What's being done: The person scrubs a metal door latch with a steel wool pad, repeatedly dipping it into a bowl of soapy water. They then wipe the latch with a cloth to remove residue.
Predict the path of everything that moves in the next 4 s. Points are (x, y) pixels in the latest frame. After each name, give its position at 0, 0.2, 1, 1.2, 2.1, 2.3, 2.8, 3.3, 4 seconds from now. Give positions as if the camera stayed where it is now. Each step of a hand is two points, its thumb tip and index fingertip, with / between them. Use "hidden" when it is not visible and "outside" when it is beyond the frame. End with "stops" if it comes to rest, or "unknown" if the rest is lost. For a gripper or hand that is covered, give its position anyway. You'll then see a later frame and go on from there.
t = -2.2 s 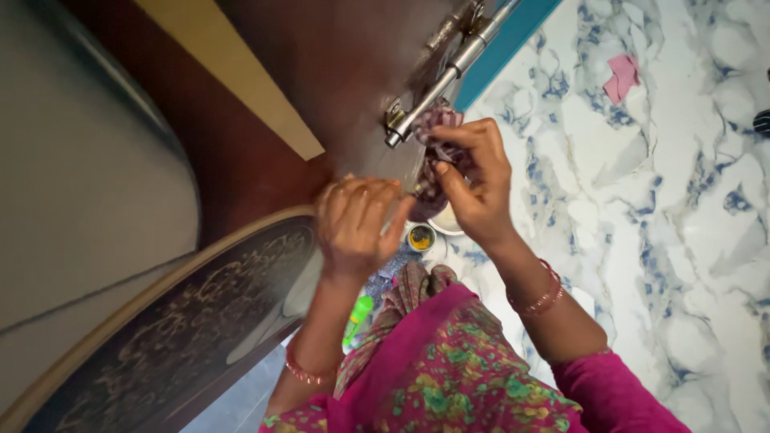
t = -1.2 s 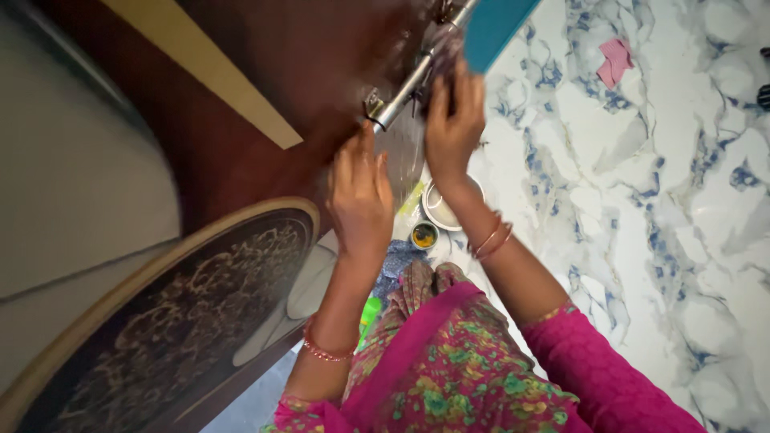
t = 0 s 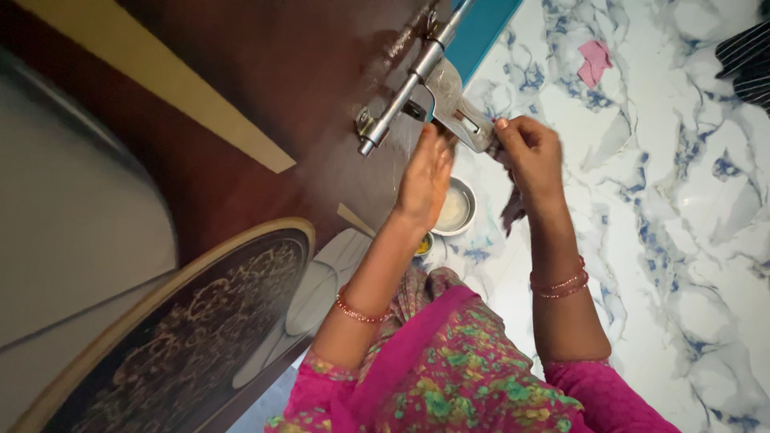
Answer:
maroon checked cloth: (508, 174) (498, 77) (466, 100) (493, 137) (423, 27) (423, 30) (456, 45) (429, 87) (450, 94)
metal door latch with hasp: (455, 103) (445, 104) (443, 88) (450, 100) (411, 7) outside (420, 26) (423, 26) (432, 37)
left hand: (426, 127)/(450, 110) (400, 119)/(449, 101) (385, 109)/(455, 97) (385, 112)/(455, 93) (410, 121)/(391, 70) (410, 121)/(387, 67) (385, 171)/(383, 139) (375, 159)/(379, 134) (380, 153)/(385, 130)
right hand: (500, 121)/(494, 140) (505, 72)/(508, 59) (449, 131)/(449, 117) (509, 141)/(510, 132) (417, 64)/(417, 32) (424, 63)/(416, 33) (460, 62)/(460, 41) (448, 111)/(437, 85) (451, 107)/(459, 81)

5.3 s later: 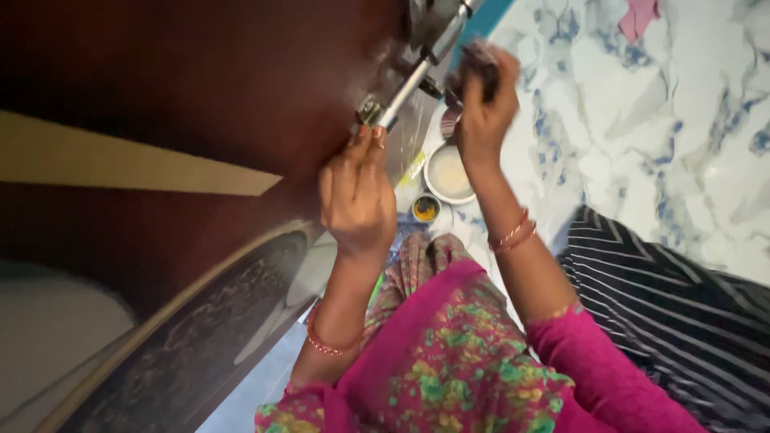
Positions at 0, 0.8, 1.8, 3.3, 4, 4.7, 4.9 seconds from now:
maroon checked cloth: (472, 70) (456, 64) (431, 113) (351, 179) (411, 190) (414, 118) (397, 134)
metal door latch with hasp: (431, 19) (416, 8) (425, 17) (387, 52) hidden hidden hidden
left hand: (371, 159)/(378, 135) (365, 152)/(375, 133) (379, 137)/(382, 137) (334, 282)/(329, 261) (340, 314)/(336, 294) (340, 322)/(335, 303) (340, 315)/(334, 297)
right hand: (473, 79)/(481, 59) (458, 78)/(464, 68) (463, 48)/(479, 20) (345, 177)/(355, 149) (369, 143)/(388, 128) (383, 110)/(409, 98) (372, 128)/(402, 112)

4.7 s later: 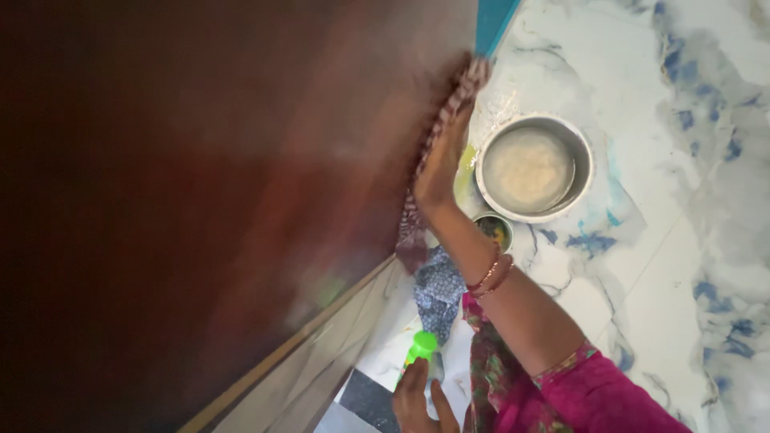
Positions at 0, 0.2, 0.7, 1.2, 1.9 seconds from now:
maroon checked cloth: (443, 126) (422, 173) (447, 138) (428, 162) (411, 204)
left hand: (432, 379)/(419, 361) (429, 370)/(417, 352) (423, 371)/(412, 354) (421, 375)/(405, 359) (455, 386)/(447, 370)
right hand: (393, 138)/(427, 96) (383, 183)/(420, 134) (460, 125)/(459, 106) (444, 150)/(419, 150) (427, 182)/(408, 199)

